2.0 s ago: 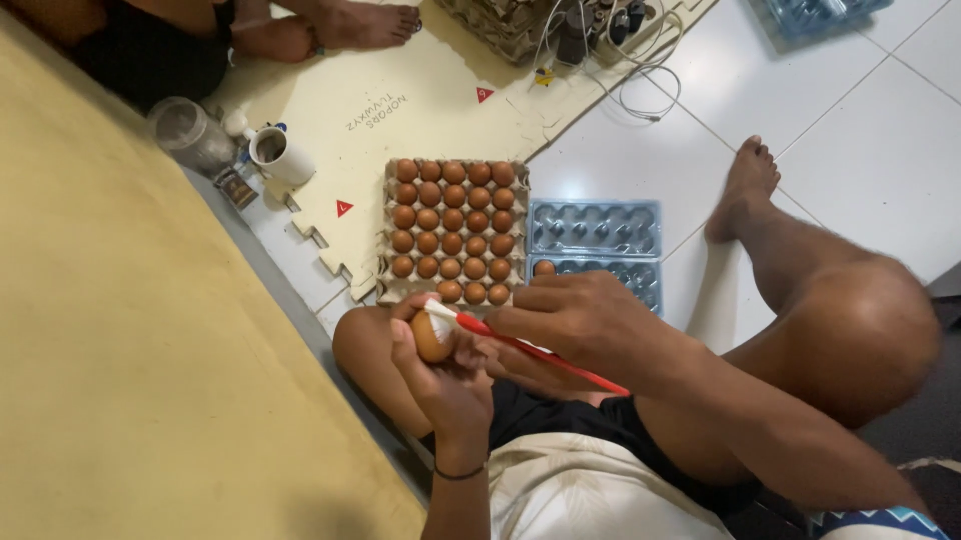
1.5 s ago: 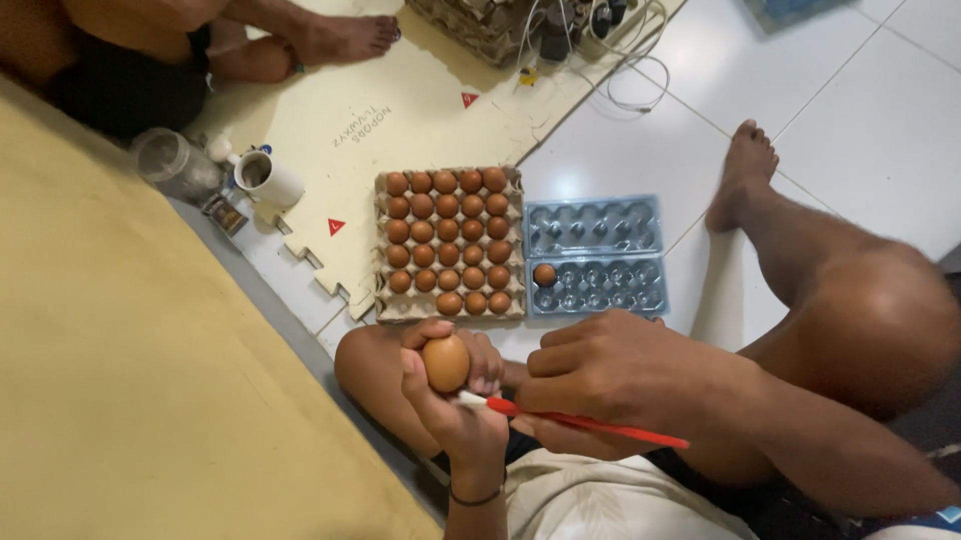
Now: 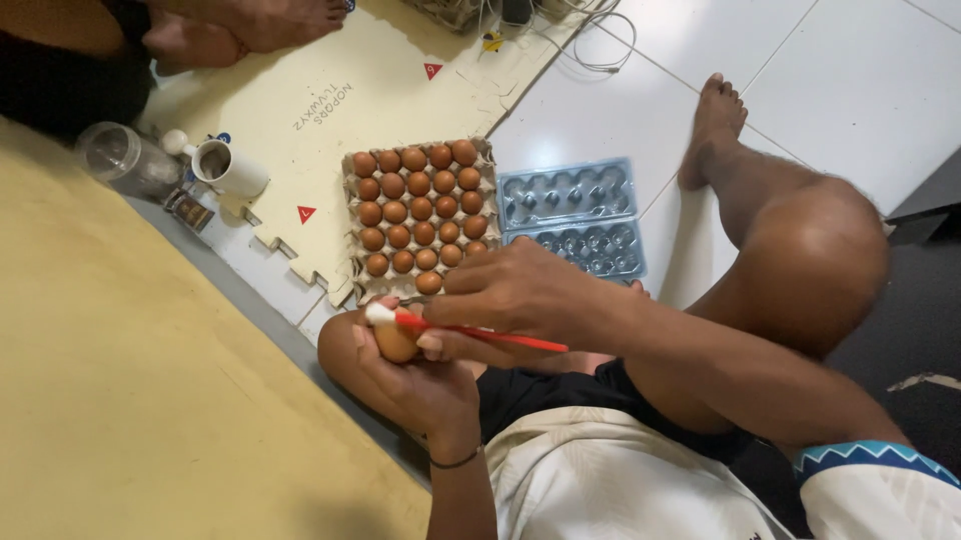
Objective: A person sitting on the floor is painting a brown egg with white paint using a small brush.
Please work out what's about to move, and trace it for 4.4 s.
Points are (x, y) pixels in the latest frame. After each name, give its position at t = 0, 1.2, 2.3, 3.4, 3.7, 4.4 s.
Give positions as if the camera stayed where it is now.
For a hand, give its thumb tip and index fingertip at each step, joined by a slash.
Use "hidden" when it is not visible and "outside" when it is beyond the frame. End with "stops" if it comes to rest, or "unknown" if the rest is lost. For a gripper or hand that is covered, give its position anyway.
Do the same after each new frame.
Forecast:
brown egg: (396, 339) (403, 323) (411, 324) (499, 336) (532, 317) (517, 287)
red brush with white bristles: (466, 332) (493, 326) (489, 339) (595, 376) (605, 371) (590, 325)
left hand: (346, 329)/(373, 302) (355, 319)/(389, 292) (364, 315)/(398, 292) (480, 353)/(507, 312) (511, 307)/(540, 296) (489, 274)/(521, 259)
right hand: (430, 341)/(451, 336) (455, 339)/(498, 337) (451, 346)/(468, 338) (543, 373)/(552, 371) (638, 375)/(607, 327) (727, 352)/(641, 294)

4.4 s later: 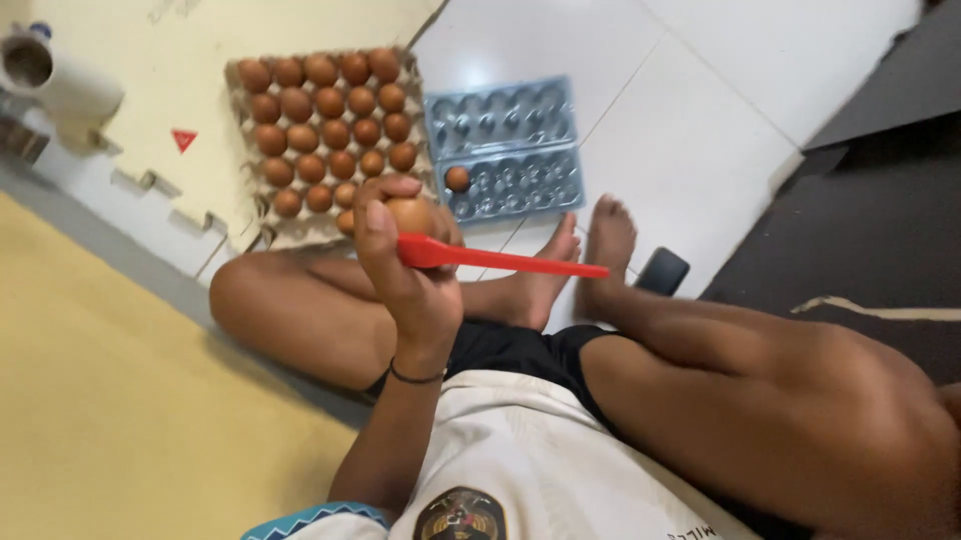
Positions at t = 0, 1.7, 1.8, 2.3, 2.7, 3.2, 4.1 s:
brown egg: (408, 220) (30, 411) (75, 416) (122, 400) (94, 416) (167, 411) (120, 409)
red brush with white bristles: (493, 260) (225, 416) (246, 444) (311, 377) (350, 389) (398, 374) (361, 408)
left hand: (371, 205)/(411, 188) outside/(25, 378) (0, 438)/(45, 376) (88, 407)/(110, 371) (25, 464)/(99, 398) (92, 418)/(152, 358) (44, 418)/(106, 368)

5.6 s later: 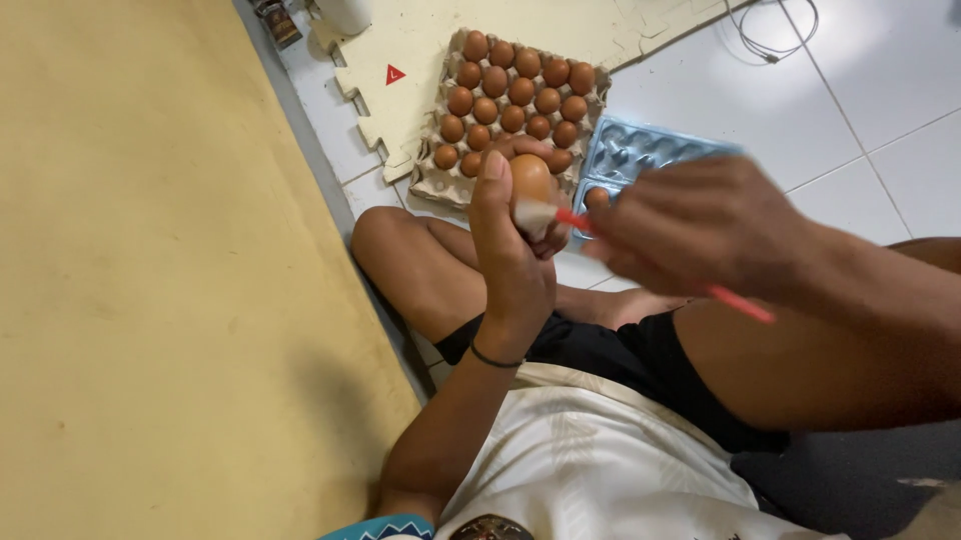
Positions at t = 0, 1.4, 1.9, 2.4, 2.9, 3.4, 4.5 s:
red brush with white bristles: (646, 262) (636, 267) (664, 238) (644, 300) (666, 241) (640, 286) (644, 251)
left hand: (490, 161)/(538, 159) (503, 163)/(557, 157) (494, 156)/(544, 149) (505, 157)/(560, 155) (503, 160)/(550, 147) stops
right hand: (596, 238)/(609, 240) (595, 252)/(630, 253) (613, 237)/(644, 247) (601, 268)/(632, 274) (609, 231)/(654, 244) (596, 277)/(628, 280) (605, 240)/(634, 248)

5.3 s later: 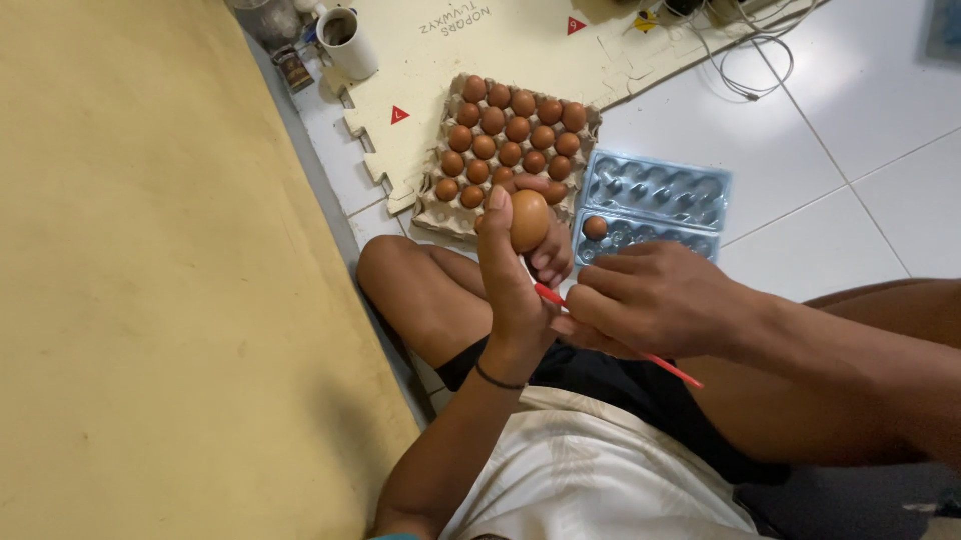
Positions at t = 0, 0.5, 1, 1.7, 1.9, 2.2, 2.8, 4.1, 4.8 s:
red brush with white bristles: (610, 330) (609, 279) (620, 291) (620, 274) (631, 259) (613, 289) (605, 322) (624, 282) (612, 304)
left hand: (480, 175)/(535, 230) (466, 175)/(517, 236) (478, 179)/(534, 218) (470, 175)/(532, 214) (472, 175)/(537, 223) (480, 178)/(541, 201) (479, 182)/(535, 194) (477, 181)/(531, 182) (485, 184)/(535, 178)
right hand: (568, 303)/(596, 303) (577, 261)/(600, 269) (583, 270)/(610, 274) (584, 252)/(619, 259) (597, 240)/(628, 251) (584, 267)/(609, 273) (575, 290)/(592, 291) (590, 260)/(605, 262) (576, 285)/(603, 279)

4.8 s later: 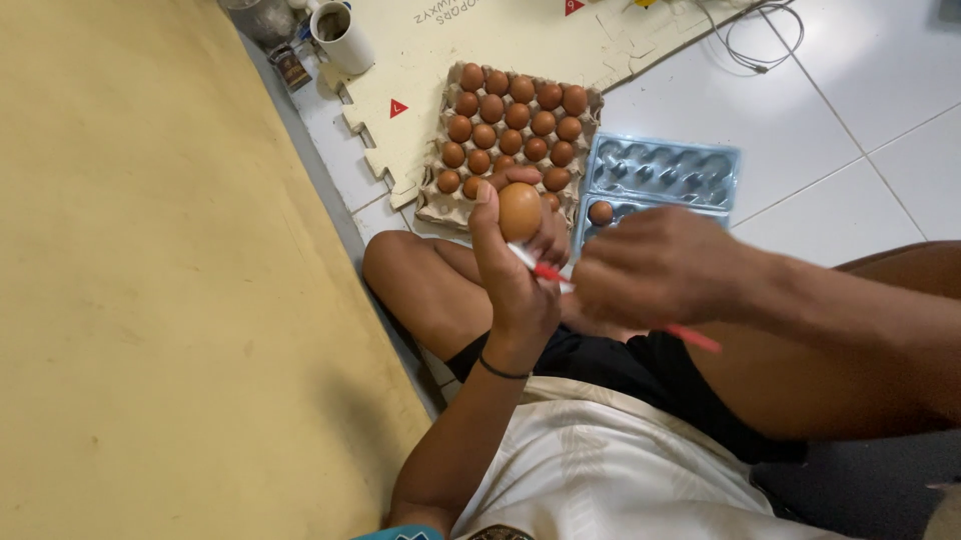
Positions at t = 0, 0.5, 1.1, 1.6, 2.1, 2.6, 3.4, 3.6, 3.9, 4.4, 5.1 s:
brown egg: (518, 212) (510, 214) (519, 212) (521, 210) (522, 208) (529, 207) (534, 210) (533, 209) (536, 209) (535, 210) (545, 212)
red brush with white bristles: (610, 300) (626, 260) (619, 281) (607, 288) (617, 268) (611, 278) (603, 287) (603, 285) (604, 284) (598, 292) (593, 293)
left hand: (479, 183)/(528, 176) (466, 186)/(526, 185) (464, 173)/(528, 224) (476, 180)/(524, 221) (475, 176)/(536, 192) (492, 180)/(540, 171) (498, 180)/(541, 171) (499, 180)/(542, 173) (500, 179)/(541, 172) (500, 174)/(548, 189) (514, 180)/(552, 180)
right hand: (572, 282)/(601, 276) (588, 243)/(616, 253) (582, 261)/(607, 267) (577, 271)/(600, 271) (582, 254)/(600, 255) (574, 251)/(606, 266) (568, 266)/(592, 273) (566, 268)/(591, 272) (569, 265)/(593, 272) (563, 279)/(592, 279) (561, 280)/(595, 273)

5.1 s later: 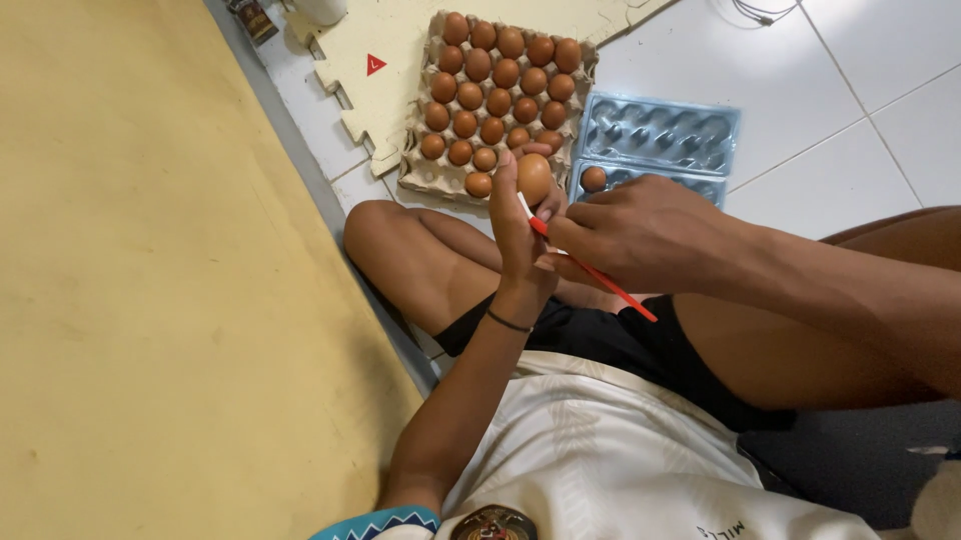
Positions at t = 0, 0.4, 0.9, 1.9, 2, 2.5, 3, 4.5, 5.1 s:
brown egg: (533, 179) (530, 177) (530, 179) (539, 181) (541, 182) (542, 183) (541, 183) (559, 190) (527, 175)
left hand: (499, 144)/(540, 143) (497, 142)/(539, 149) (496, 138)/(540, 150) (506, 150)/(550, 149) (510, 151)/(553, 152) (515, 151)/(552, 150) (510, 152)/(553, 151) (535, 172)/(569, 175) (498, 150)/(534, 139)
right hand: (551, 253)/(586, 244) (560, 247)/(586, 245) (559, 250)/(583, 244) (557, 257)/(584, 248) (558, 257)/(586, 247) (554, 249)/(587, 241) (556, 249)/(584, 243) (573, 257)/(582, 245) (547, 250)/(584, 245)

